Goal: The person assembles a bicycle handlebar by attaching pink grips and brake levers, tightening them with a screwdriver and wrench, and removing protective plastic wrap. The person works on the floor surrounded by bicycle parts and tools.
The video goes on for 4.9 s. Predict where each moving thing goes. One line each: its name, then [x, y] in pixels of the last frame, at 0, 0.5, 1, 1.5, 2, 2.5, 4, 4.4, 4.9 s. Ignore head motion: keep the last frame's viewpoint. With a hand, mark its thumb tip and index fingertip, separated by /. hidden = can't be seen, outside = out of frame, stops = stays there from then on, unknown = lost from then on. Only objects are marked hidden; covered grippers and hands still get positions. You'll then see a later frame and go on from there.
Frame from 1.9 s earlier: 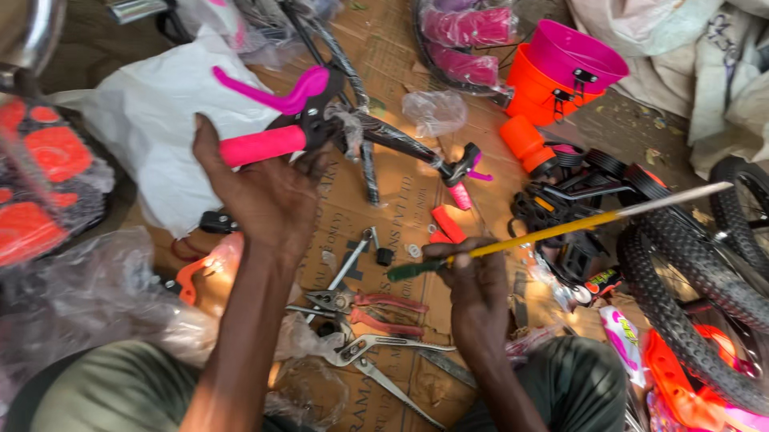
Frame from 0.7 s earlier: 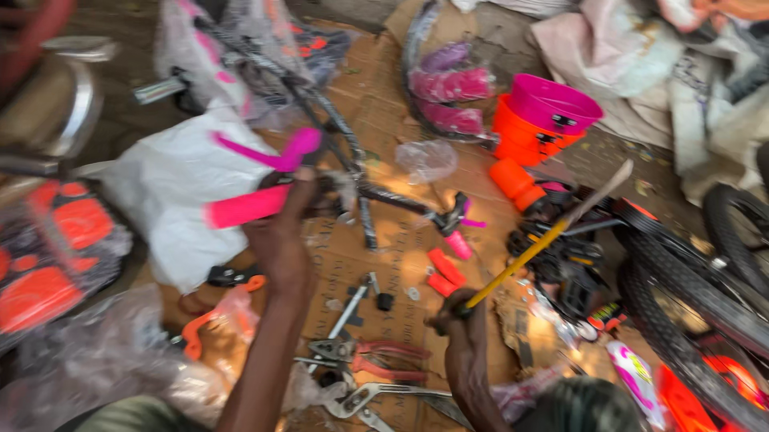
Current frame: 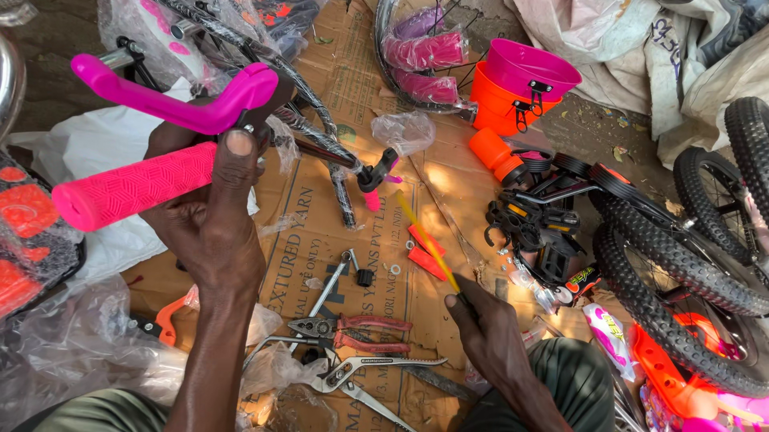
left hand: [240, 141]/[216, 123] [120, 133]/[150, 128] [159, 127]/[175, 136] [166, 120]/[185, 130] [166, 131]/[183, 134] [162, 131]/[182, 140] [150, 129]/[178, 135] [118, 126]/[188, 129] [173, 127]/[201, 131]
right hand: [450, 300]/[456, 278] [504, 265]/[506, 257] [500, 181]/[503, 171] [496, 170]/[496, 170] [501, 176]/[504, 166] [529, 200]/[532, 177] [528, 206]/[530, 186] [504, 184]/[501, 181] [500, 174]/[503, 173]

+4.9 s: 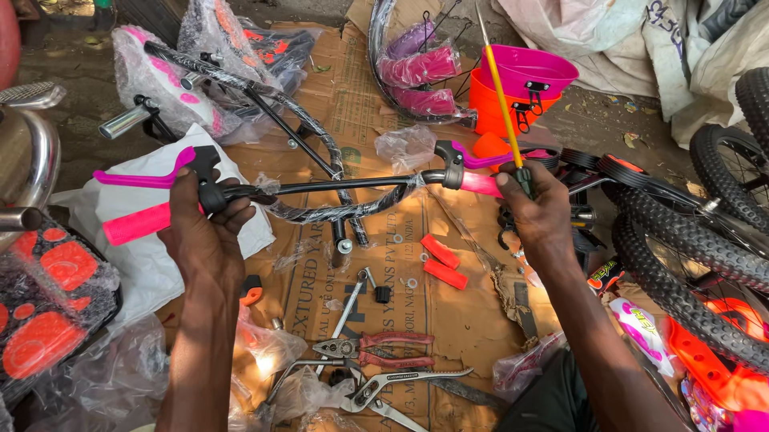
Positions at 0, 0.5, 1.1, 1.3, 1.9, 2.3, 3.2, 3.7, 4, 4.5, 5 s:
left hand: [182, 175]/[208, 174] [168, 178]/[194, 174] [176, 178]/[202, 176] [171, 177]/[199, 173] [177, 180]/[197, 175] [177, 183]/[201, 181] [139, 235]/[174, 193] [169, 252]/[191, 234] [182, 241]/[200, 230] [182, 236]/[211, 233] [181, 229]/[213, 225]
right hand: [495, 176]/[498, 174] [351, 275]/[354, 229] [336, 274]/[333, 232] [332, 279]/[328, 238] [340, 278]/[332, 237] [485, 189]/[510, 170] [470, 193]/[473, 192] [385, 397]/[384, 351] [392, 416]/[392, 370] [387, 417]/[383, 371] [384, 413]/[378, 375]

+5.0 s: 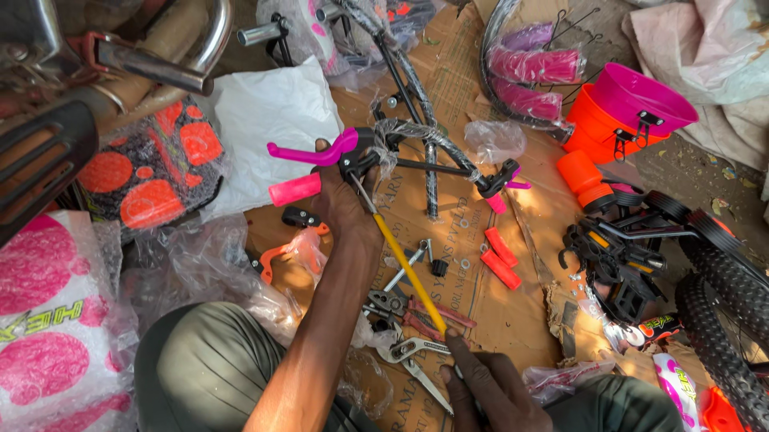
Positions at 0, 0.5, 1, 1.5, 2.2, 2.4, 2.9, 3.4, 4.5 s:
left hand: [322, 144]/[342, 151] [330, 146]/[343, 151] [327, 148]/[342, 154] [327, 147]/[343, 154] [335, 153]/[344, 148] [333, 150]/[346, 148] [327, 150]/[327, 137] [328, 141]/[337, 136] [330, 149]/[350, 150]
right hand: [448, 374]/[455, 338] [439, 377]/[441, 345] [441, 379]/[443, 341] [441, 379]/[444, 343] [467, 373]/[463, 346] [470, 362]/[452, 341] [442, 360]/[450, 341] [432, 369]/[438, 338] [440, 359]/[446, 326]

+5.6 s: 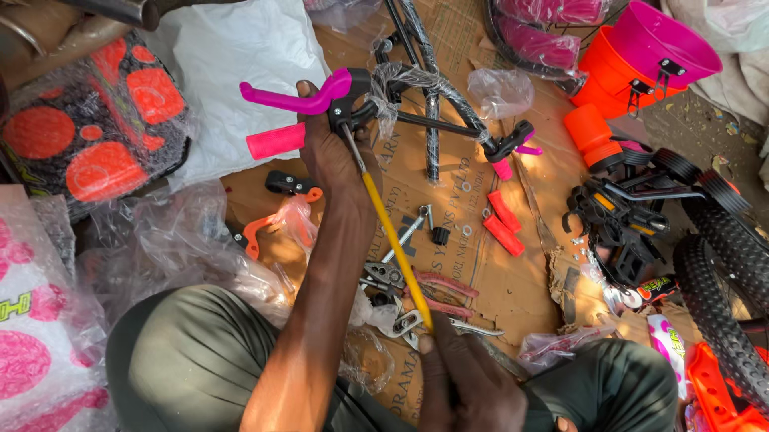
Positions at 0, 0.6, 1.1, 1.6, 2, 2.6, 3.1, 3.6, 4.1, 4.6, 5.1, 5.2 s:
left hand: [304, 91]/[317, 87] [314, 87]/[324, 83] [310, 79]/[323, 84] [320, 86]/[313, 74] [320, 89]/[318, 79] [325, 100]/[320, 86] [317, 102]/[334, 96] [278, 106]/[308, 96] [200, 183]/[230, 147] [299, 215]/[305, 218] [453, 161]/[439, 130] [439, 163]/[431, 139]
right hand: [428, 344]/[442, 315] [449, 333]/[451, 315] [437, 343]/[452, 315] [440, 344]/[453, 318] [449, 350]/[459, 327] [451, 341]/[457, 326] [466, 331]/[461, 320] [525, 265]/[530, 256] [535, 146]/[538, 136] [472, 144]/[487, 133] [462, 148]/[473, 135] [472, 184]/[470, 184]

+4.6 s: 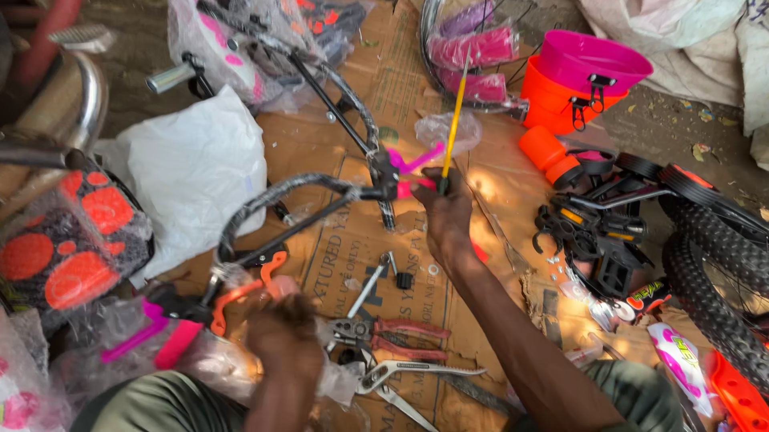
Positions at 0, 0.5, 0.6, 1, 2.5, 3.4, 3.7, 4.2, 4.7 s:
left hand: [264, 285]/[270, 286] [391, 208]/[376, 183] [385, 211]/[374, 191] [385, 215]/[369, 197] [381, 213]/[371, 184] [379, 223]/[363, 216] [386, 220]/[361, 200] [384, 214]/[364, 204] [381, 213]/[362, 204]
right hand: [413, 187]/[424, 174] [405, 192]/[414, 178] [420, 223]/[423, 222] [491, 327]/[494, 299] [475, 328]/[476, 298] [487, 309]/[484, 303] [486, 319]/[483, 301] [485, 316]/[472, 308] [488, 309]/[469, 313]

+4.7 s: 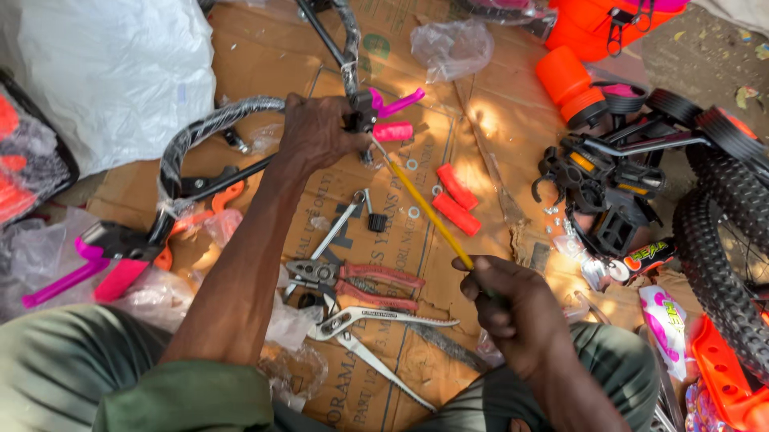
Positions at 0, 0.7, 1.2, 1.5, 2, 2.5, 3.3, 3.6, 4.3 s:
left hand: [373, 145]/[352, 132] [373, 146]/[355, 135] [387, 154]/[376, 103] [388, 151]/[379, 116] [384, 150]/[374, 123] [386, 153]/[371, 137] [387, 151]/[373, 136] [388, 153]/[371, 136] [386, 143]/[374, 116]
right hand: [480, 264]/[460, 265] [460, 272]/[462, 254] [477, 277]/[478, 254] [483, 277]/[485, 254] [483, 265]/[476, 257] [478, 266]/[474, 250] [477, 279]/[484, 251] [490, 261]/[478, 259] [474, 276]/[480, 254]

